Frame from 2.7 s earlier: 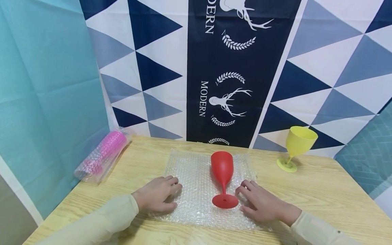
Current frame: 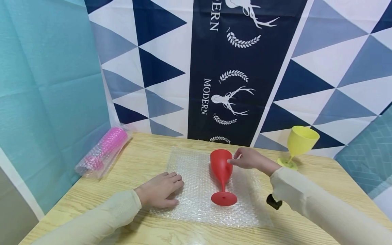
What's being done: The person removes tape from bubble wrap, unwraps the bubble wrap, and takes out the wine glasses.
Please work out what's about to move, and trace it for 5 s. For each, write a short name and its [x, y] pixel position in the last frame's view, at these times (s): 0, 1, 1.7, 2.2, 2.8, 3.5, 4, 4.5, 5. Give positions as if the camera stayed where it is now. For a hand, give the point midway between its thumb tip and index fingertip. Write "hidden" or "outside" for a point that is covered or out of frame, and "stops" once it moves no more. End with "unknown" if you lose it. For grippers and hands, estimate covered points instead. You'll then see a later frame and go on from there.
red plastic wine glass: [222, 174] [222, 174] [223, 175] [224, 174] [225, 174] [226, 175] [227, 177] [234, 174] [237, 169]
right hand: [239, 163] [226, 157] [225, 156] [225, 155] [227, 152] [227, 153] [228, 155] [236, 151] [242, 146]

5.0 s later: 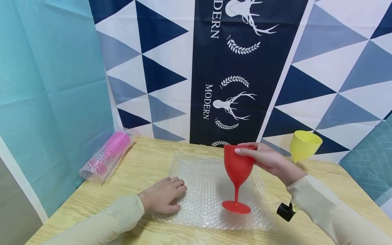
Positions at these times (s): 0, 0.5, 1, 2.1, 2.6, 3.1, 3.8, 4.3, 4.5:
red plastic wine glass: [238, 174] [244, 165] [258, 153] [272, 147] [271, 148] [271, 147] stops
right hand: [243, 150] [250, 146] [265, 137] [282, 134] [282, 135] [283, 134] [284, 132] [268, 137] [258, 142]

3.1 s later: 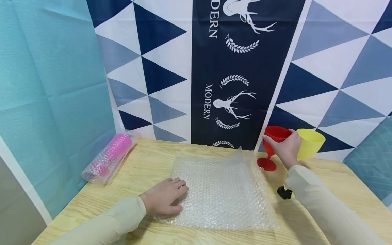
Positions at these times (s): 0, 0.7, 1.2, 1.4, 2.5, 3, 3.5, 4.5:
right hand: [284, 133] [286, 131] [269, 136] [259, 141] [235, 191] [246, 205] [253, 214] [250, 214]

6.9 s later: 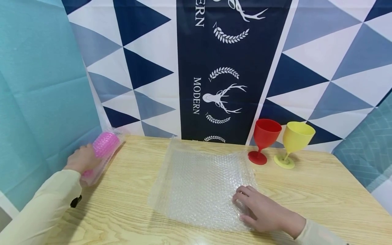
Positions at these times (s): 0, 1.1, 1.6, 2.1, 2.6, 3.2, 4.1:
pink wine glass in bubble wrap: [99, 156] [114, 163] [126, 167] [132, 169] [132, 169] [131, 172] [138, 159]
left hand: [99, 155] [119, 157] [129, 164] [134, 167] [135, 167] [135, 171] [145, 159]

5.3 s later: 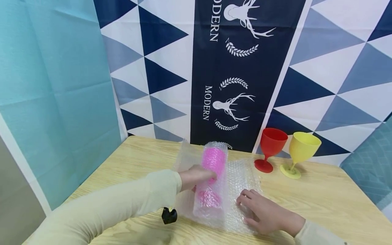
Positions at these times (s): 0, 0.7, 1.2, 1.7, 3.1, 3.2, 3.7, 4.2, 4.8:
left hand: [219, 178] [221, 187] [219, 186] stops
right hand: [246, 214] [245, 214] [250, 209] [242, 187] [231, 164] [230, 164] [230, 164] [230, 165] [236, 164]

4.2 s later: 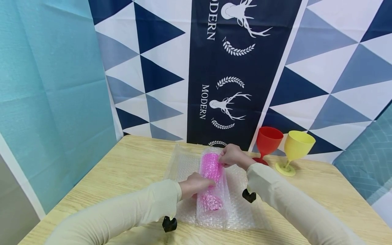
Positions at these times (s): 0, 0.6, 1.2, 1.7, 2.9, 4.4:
left hand: [215, 183] [215, 185] [216, 184] [218, 184] [217, 184] [210, 177]
right hand: [227, 163] [233, 163] [236, 163] [238, 160] [248, 165] [245, 207]

